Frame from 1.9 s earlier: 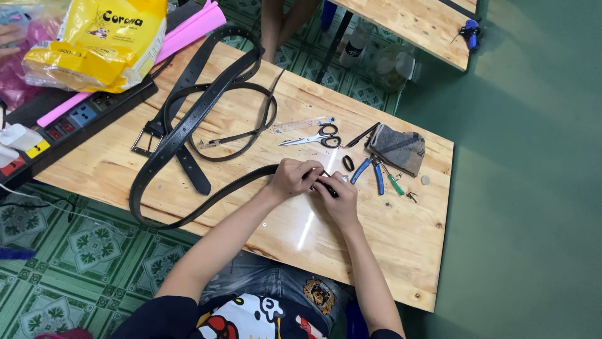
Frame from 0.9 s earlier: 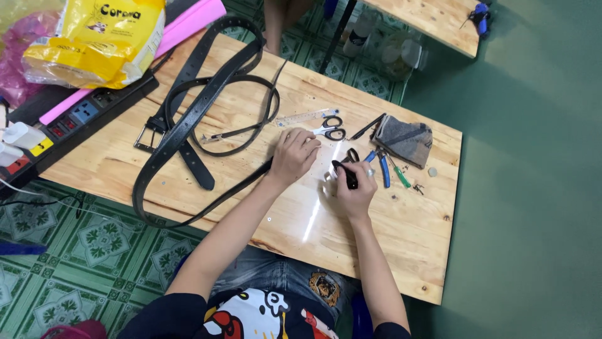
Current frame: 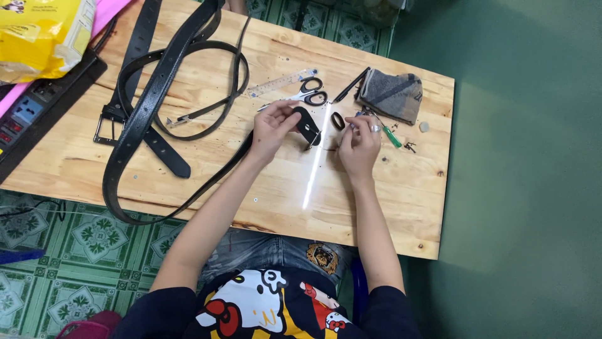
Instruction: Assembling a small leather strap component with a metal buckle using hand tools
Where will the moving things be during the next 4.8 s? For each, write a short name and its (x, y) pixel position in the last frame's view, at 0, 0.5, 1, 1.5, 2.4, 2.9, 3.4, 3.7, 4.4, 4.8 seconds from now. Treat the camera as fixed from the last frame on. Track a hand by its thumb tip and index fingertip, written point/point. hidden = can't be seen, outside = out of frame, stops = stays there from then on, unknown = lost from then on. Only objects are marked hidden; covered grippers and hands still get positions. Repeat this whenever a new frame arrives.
small black leather tab: (305, 122) (305, 124) (304, 120) (302, 116) (305, 117) (312, 124) (317, 131) (315, 129) (316, 141) (319, 137)
square metal buckle: (312, 141) (313, 155) (307, 147) (308, 146) (326, 148) (336, 149) (333, 158) (326, 153) (318, 161) (326, 151)
left hand: (299, 114)/(297, 101) (301, 115)/(300, 105) (302, 123)/(297, 102) (296, 120)/(294, 98) (300, 123)/(295, 98) (305, 128)/(304, 106) (313, 138)/(313, 111) (311, 136)/(312, 110) (312, 139)/(323, 130) (314, 138)/(321, 128)
right hand: (350, 126)/(346, 121) (329, 141)/(325, 146) (311, 162)/(316, 145) (328, 149)/(329, 147) (343, 135)/(345, 134) (368, 136)/(366, 130) (333, 133)/(337, 127) (322, 144)/(322, 129) (322, 152)/(316, 134) (327, 138)/(330, 124)

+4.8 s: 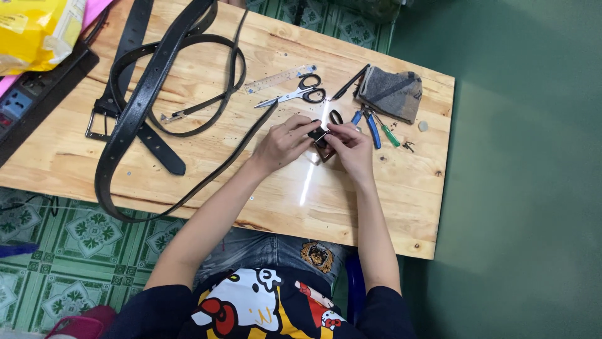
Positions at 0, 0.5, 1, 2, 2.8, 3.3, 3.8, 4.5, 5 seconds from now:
small black leather tab: (318, 135) (319, 128) (318, 138) (313, 127) (303, 117) stops
square metal buckle: (325, 150) (326, 143) (320, 145) (315, 150) (305, 138) (309, 141) stops
left hand: (312, 136)/(320, 126) (312, 131)/(318, 116) (309, 133)/(320, 126) (314, 128)/(312, 119) (299, 112)/(298, 108) (310, 128)/(303, 111) stops
right hand: (325, 136)/(329, 122) (328, 131)/(333, 126) (327, 131)/(326, 124) (310, 138)/(318, 130) (308, 148)/(315, 126) (311, 147)/(314, 129) (317, 144)/(313, 129) (312, 145)/(313, 133) (307, 153)/(311, 136)

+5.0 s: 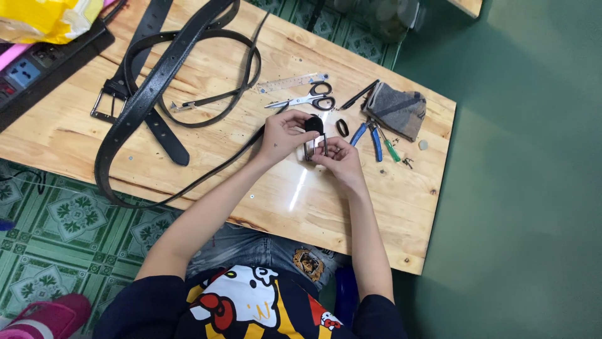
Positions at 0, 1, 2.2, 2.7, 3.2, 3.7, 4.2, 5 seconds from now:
small black leather tab: (314, 125) (320, 133) (327, 142) (327, 139) (325, 138) (331, 143) (340, 136) (327, 150)
square metal buckle: (315, 148) (320, 156) (328, 159) (326, 158) (325, 153) (331, 157) (341, 156) (330, 164)
left hand: (319, 134)/(312, 115) (324, 141)/(320, 114) (324, 143)/(324, 125) (325, 139)/(326, 131) (320, 138)/(321, 134) (326, 149)/(321, 146) (281, 126)/(274, 103) (319, 153)/(316, 156)
right hand: (312, 159)/(318, 143) (319, 148)/(327, 137) (323, 146)/(326, 140) (325, 145)/(328, 137) (333, 144)/(332, 139) (330, 141)/(332, 136) (339, 138)/(342, 136) (324, 152)/(326, 149)

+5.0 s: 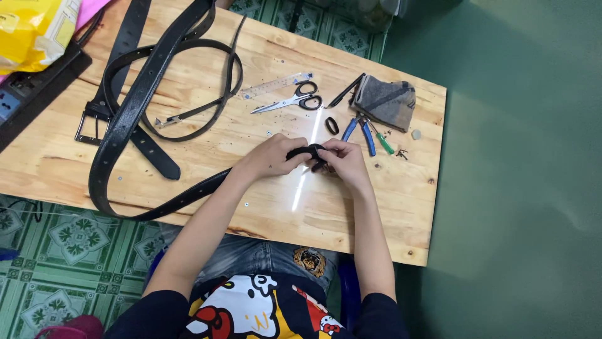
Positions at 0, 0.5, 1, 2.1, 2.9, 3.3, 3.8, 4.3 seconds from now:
long black leather belt strap: (123, 122) (117, 119) (117, 123) (118, 121) (113, 124) (110, 126) (106, 130) (111, 125)
small black leather tab: (316, 151) (310, 158) (309, 161) (313, 153) (311, 157) (306, 156) (306, 156) (313, 147)
square metal buckle: (321, 165) (321, 169) (321, 173) (327, 168) (332, 163) (327, 163) (325, 160) (334, 152)
left hand: (308, 155)/(304, 158) (302, 164)/(299, 167) (302, 167)/(306, 156) (307, 152)/(301, 149) (312, 159)/(301, 156) (304, 157)/(303, 154) (301, 159)/(302, 155) (306, 150)/(307, 144)
right hand: (313, 153)/(315, 149) (310, 159)/(307, 158) (311, 161)/(309, 161) (320, 152)/(317, 149) (318, 154)/(314, 154) (314, 155)/(311, 156) (309, 162)/(310, 156) (322, 151)/(327, 133)

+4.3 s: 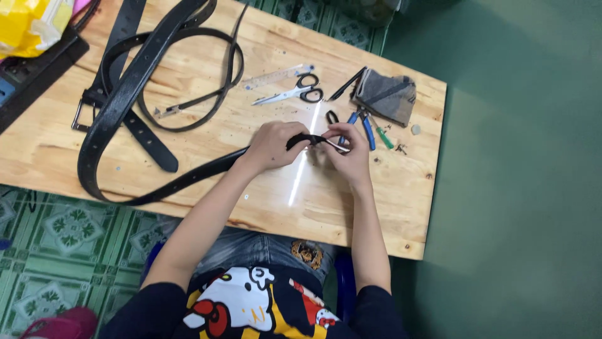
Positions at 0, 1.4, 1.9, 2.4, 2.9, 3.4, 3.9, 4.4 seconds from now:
long black leather belt strap: (113, 111) (111, 114) (112, 114) (114, 112) (117, 109) (132, 86) (136, 74) (129, 79)
small black leather tab: (315, 139) (314, 140) (310, 141) (308, 142) (310, 140) (302, 103) (313, 121) (311, 120)
square metal buckle: (336, 145) (334, 130) (330, 134) (328, 136) (331, 136) (309, 102) (323, 117) (320, 113)
left hand: (308, 142)/(309, 136) (306, 146)/(312, 145) (301, 148)/(312, 144) (300, 148)/(313, 143) (305, 150)/(315, 143) (296, 106)/(289, 90) (311, 120)/(323, 117) (305, 121)/(317, 117)
right hand: (323, 144)/(329, 126) (322, 137)/(326, 125) (314, 145)/(320, 130) (311, 143)/(316, 134) (313, 141)/(318, 132) (354, 125)/(354, 116) (329, 100)/(328, 94) (317, 94)/(317, 93)

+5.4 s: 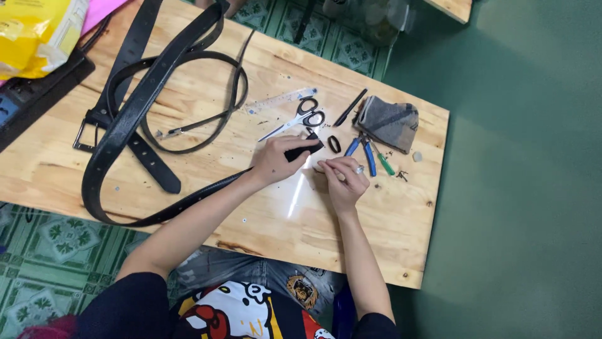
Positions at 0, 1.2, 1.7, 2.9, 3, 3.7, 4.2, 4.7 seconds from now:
square metal buckle: (312, 135) (327, 138) stops
green-handled screwdriver: (384, 162) (384, 162) (384, 162) (384, 162) (384, 162) (387, 164) (399, 161) (330, 167)
left hand: (306, 151)/(318, 141) (307, 157)/(320, 149) (310, 160)/(321, 152) (310, 159)/(317, 154) (310, 159)/(318, 154) (309, 154)/(315, 152) stops
right hand: (318, 160)/(326, 163) (314, 157)/(313, 154) (314, 156)/(320, 153) (314, 156)/(322, 155) (314, 156)/(322, 155) (384, 162)/(389, 158) (394, 156)/(400, 156) (331, 167)/(331, 162)

